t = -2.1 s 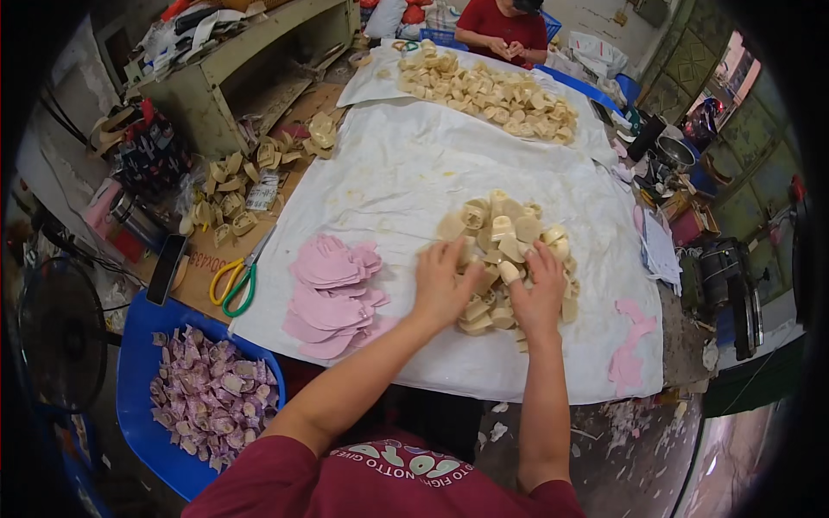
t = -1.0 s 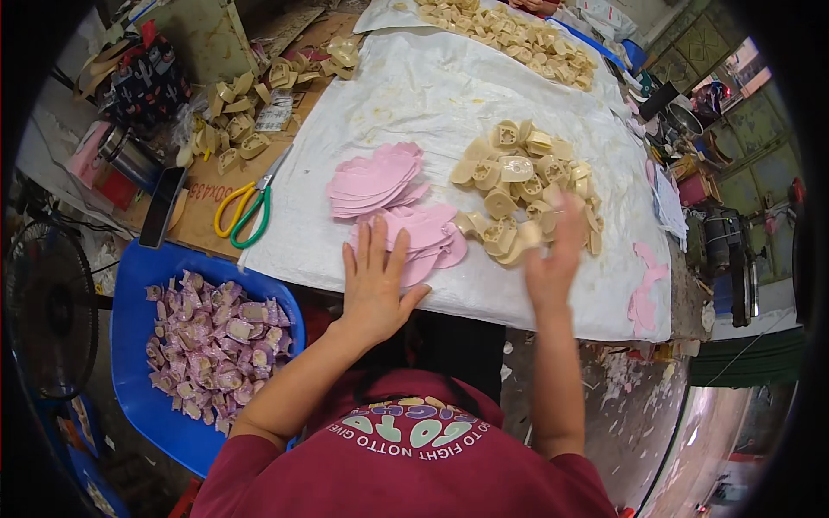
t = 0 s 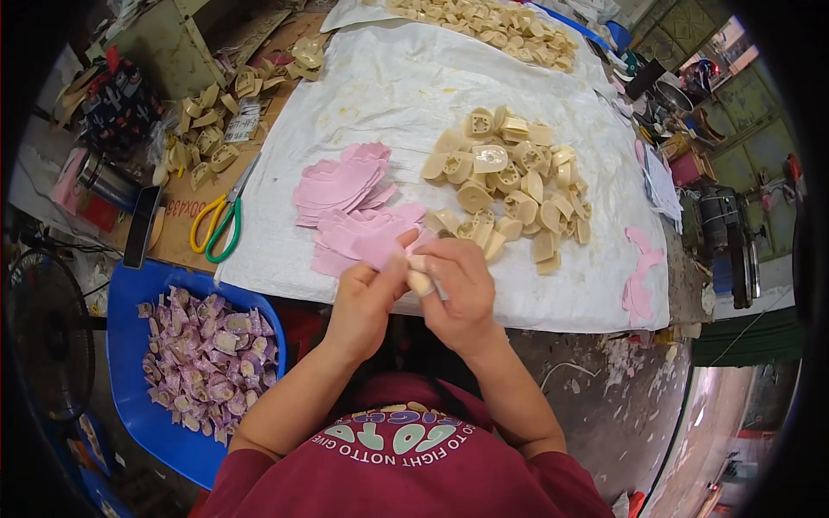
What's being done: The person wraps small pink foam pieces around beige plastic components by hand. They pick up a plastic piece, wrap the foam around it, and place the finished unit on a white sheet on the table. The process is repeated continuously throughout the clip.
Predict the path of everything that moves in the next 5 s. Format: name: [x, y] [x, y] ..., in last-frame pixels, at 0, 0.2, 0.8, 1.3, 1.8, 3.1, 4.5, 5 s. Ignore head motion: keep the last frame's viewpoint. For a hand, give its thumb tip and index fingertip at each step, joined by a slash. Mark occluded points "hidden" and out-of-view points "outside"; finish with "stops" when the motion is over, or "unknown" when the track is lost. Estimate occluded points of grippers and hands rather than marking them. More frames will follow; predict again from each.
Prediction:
pink glitter-backed foam strip: [385, 243] [388, 240] [412, 281] [398, 257] [407, 284] [417, 297] [458, 159] [425, 97]
clump of beige plastic pieces: [471, 232] [471, 232] [471, 232] [471, 232] [471, 232] [471, 232] [483, 220] [510, 225]
left hand: [397, 263]/[407, 238] [378, 234]/[400, 222] [425, 287]/[438, 253] [396, 261]/[413, 235] [422, 293]/[436, 261] [394, 270]/[415, 279] [453, 154]/[462, 152] [430, 104]/[431, 94]
right hand: [417, 275]/[422, 260] [459, 267]/[472, 248] [451, 255]/[461, 230] [457, 258]/[472, 231] [453, 258]/[461, 232] [470, 309]/[462, 308] [480, 246]/[502, 213] [513, 243]/[528, 215]

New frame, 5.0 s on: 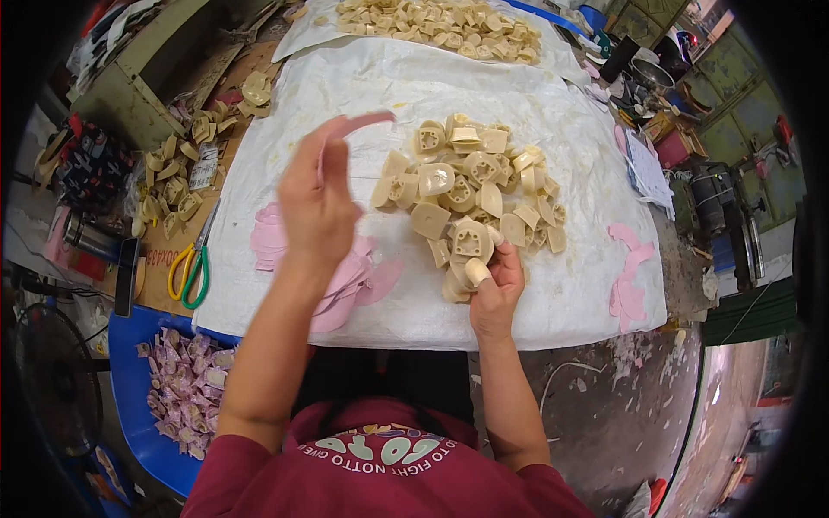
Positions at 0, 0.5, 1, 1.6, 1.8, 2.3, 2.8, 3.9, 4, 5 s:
pink glitter-backed foam strip: [341, 129] [269, 202] [414, 193] [386, 182] [375, 183] [359, 239] [348, 272] [332, 301] [341, 299] [395, 303]
beige plastic heel piece: hidden hidden [427, 257] [399, 236] [391, 239] [360, 304] [360, 341] [373, 330] [376, 324] [393, 323]
clump of beige plastic pieces: [469, 243] [444, 247] [453, 266] [459, 257] [473, 221] [477, 261] stops
left hand: [342, 139]/[350, 124] [250, 216]/[287, 201] [411, 195]/[433, 200] [366, 182]/[406, 213] [350, 183]/[392, 219] [332, 239]/[371, 242] [324, 263]/[351, 246] [326, 304]/[368, 273] [340, 306]/[366, 277] [382, 319]/[395, 275]
right hand: [473, 263]/[487, 230] [437, 271]/[455, 234] [424, 281]/[438, 239] [452, 268]/[469, 233] [468, 236]/[484, 202] [383, 316]/[367, 295] [366, 356]/[360, 316] [387, 338]/[394, 323] [393, 333]/[399, 320] [409, 329]/[409, 317]

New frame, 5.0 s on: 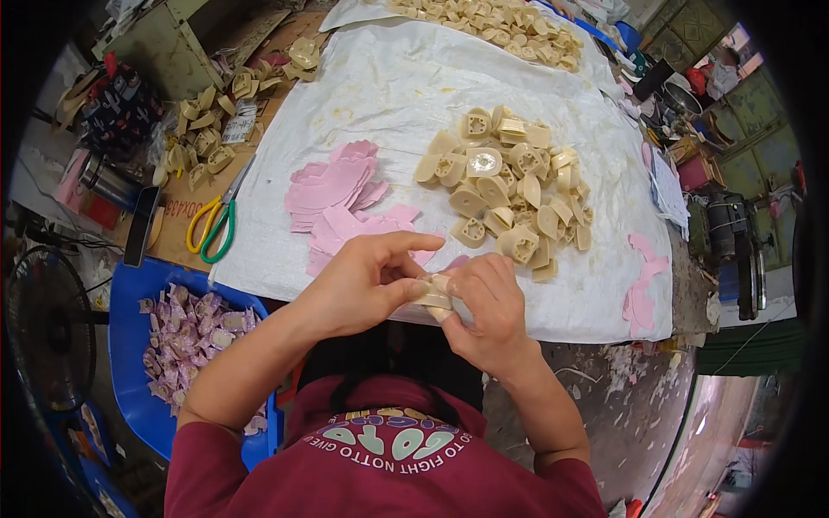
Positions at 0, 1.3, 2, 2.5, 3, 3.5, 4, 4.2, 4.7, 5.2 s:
pink glitter-backed foam strip: [438, 275] [426, 291] [452, 299] [436, 285] [427, 281] [415, 288] [421, 274] [430, 251] [405, 271] [405, 272]
beige plastic heel piece: [434, 294] [430, 298] [431, 310] [434, 286] [429, 284] [423, 290] [430, 278] [438, 257] [408, 278] [406, 276]
left hand: [424, 289]/[440, 248] [414, 304]/[415, 293] [412, 324]/[417, 318] [418, 302]/[423, 290] [429, 288]/[429, 278] [425, 287]/[418, 274] [423, 284]/[418, 264] [424, 267]/[429, 249] [385, 241]/[411, 223] [417, 262]/[406, 216]
right hand: [447, 302]/[452, 289] [428, 312]/[440, 284] [475, 311]/[453, 288] [438, 315]/[449, 268] [436, 298]/[441, 270] [443, 287]/[439, 274] [446, 275]/[437, 266] [456, 273]/[454, 257] [426, 279]/[419, 244] [421, 282]/[410, 244]

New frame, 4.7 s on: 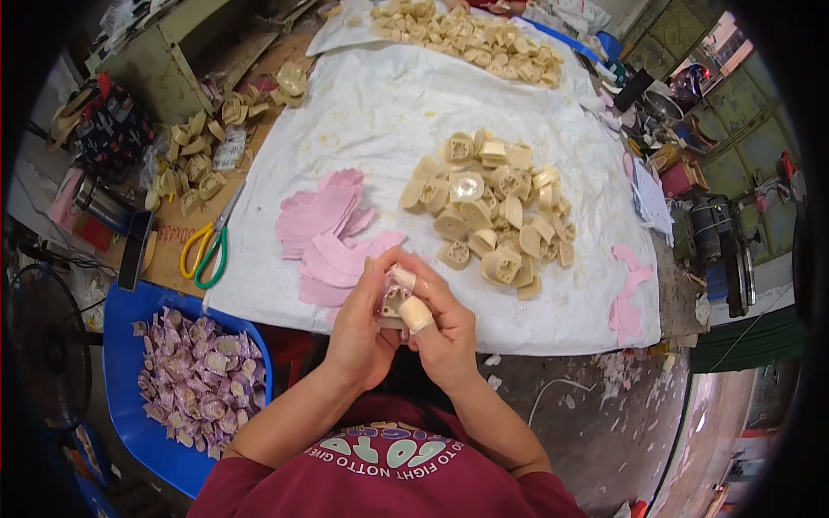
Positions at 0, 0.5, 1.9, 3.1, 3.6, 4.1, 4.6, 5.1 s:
pink glitter-backed foam strip: [392, 295] [392, 296] [428, 309] [422, 283] [417, 276] [418, 264] [432, 279] [388, 283]
beige plastic heel piece: [395, 302] [393, 299] [424, 316] [423, 295] [418, 286] [417, 269] [432, 285] [386, 295]
left hand: [372, 267]/[396, 248] [404, 286]/[392, 242] [403, 328]/[442, 270] [430, 309]/[406, 281] [428, 300]/[400, 278] [414, 274]/[411, 233] [422, 289]/[428, 261] [386, 272]/[410, 266]
right hand: [412, 302]/[405, 269] [408, 305]/[396, 269] [443, 291]/[428, 279] [449, 274]/[431, 265] [437, 281]/[426, 257] [446, 280]/[429, 273] [445, 288]/[420, 299] [407, 288]/[387, 309]

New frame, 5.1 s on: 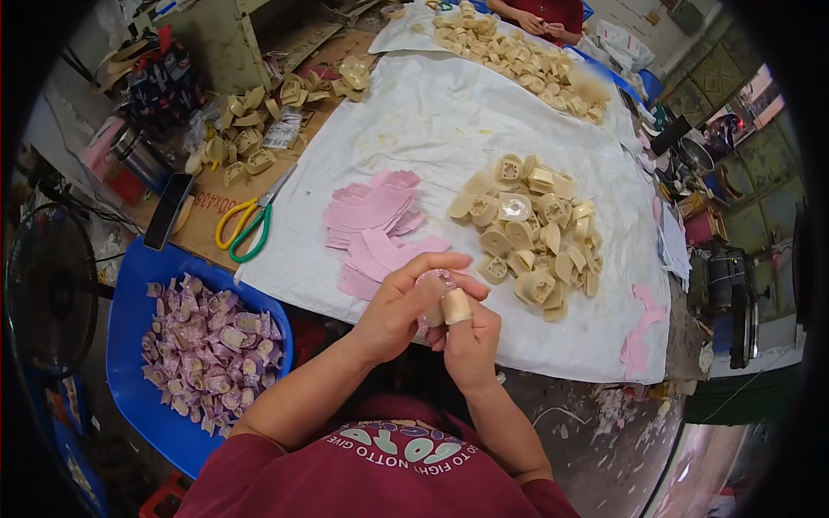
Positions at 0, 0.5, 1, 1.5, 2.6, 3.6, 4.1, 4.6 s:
pink glitter-backed foam strip: [438, 285] [418, 291] [429, 298] [419, 295] [451, 308] [435, 313] [433, 302] [431, 281]
beige plastic heel piece: [434, 297] [416, 302] [429, 303] [419, 298] [455, 309] [435, 315] [433, 304] [438, 294]
left hand: [441, 274]/[462, 272] [389, 258]/[436, 281] [419, 276]/[425, 305] [407, 257]/[427, 294] [443, 299]/[464, 277] [440, 332]/[443, 311] [440, 320]/[442, 298] [428, 294]/[431, 275]
right hand: [454, 293]/[430, 310] [429, 311]/[418, 322] [435, 302]/[439, 299] [425, 290]/[426, 283] [475, 299]/[449, 332] [460, 319]/[460, 312] [458, 310]/[457, 302] [452, 317]/[450, 307]

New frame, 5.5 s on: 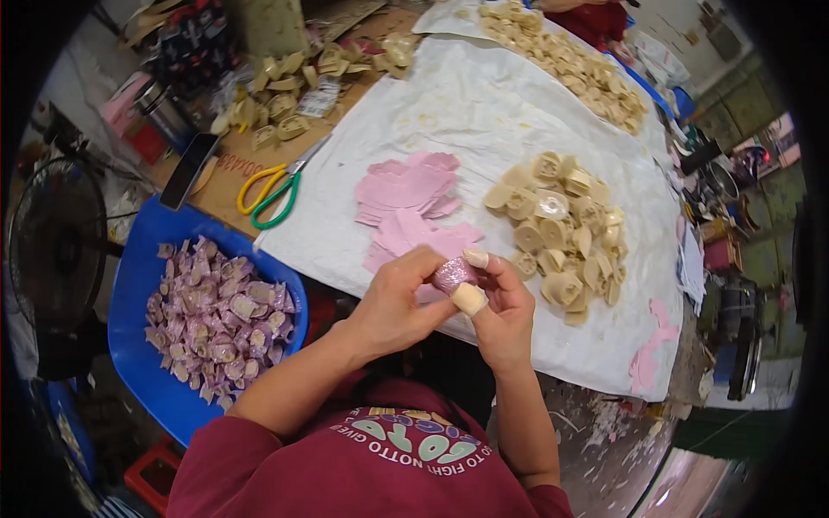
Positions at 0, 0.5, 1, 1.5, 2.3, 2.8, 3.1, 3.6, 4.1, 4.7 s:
pink foam strip: hidden [412, 234] [455, 247] [515, 222] [512, 168] [456, 209] [456, 263] [459, 274] [464, 276] [477, 287]
beige plastic heel piece: hidden hidden hidden [546, 271] [513, 233] [489, 283] [516, 280] [482, 318] [486, 315] [484, 304]
left hand: [446, 294]/[449, 272] [273, 277]/[250, 235] [448, 297]/[442, 259] [511, 210]/[527, 212] [492, 163]/[520, 202] [466, 209]/[479, 195] [472, 260]/[495, 256] [461, 270]/[487, 262] [462, 272]/[496, 263] [460, 285]/[475, 286]
right hand: [452, 296]/[461, 257] [431, 252]/[434, 242] [477, 287]/[487, 274] [539, 290]/[568, 268] [585, 258]/[617, 239] [493, 290]/[486, 265] [523, 288]/[515, 262] [482, 329]/[506, 309] [486, 327]/[511, 311] [496, 325]/[509, 311]

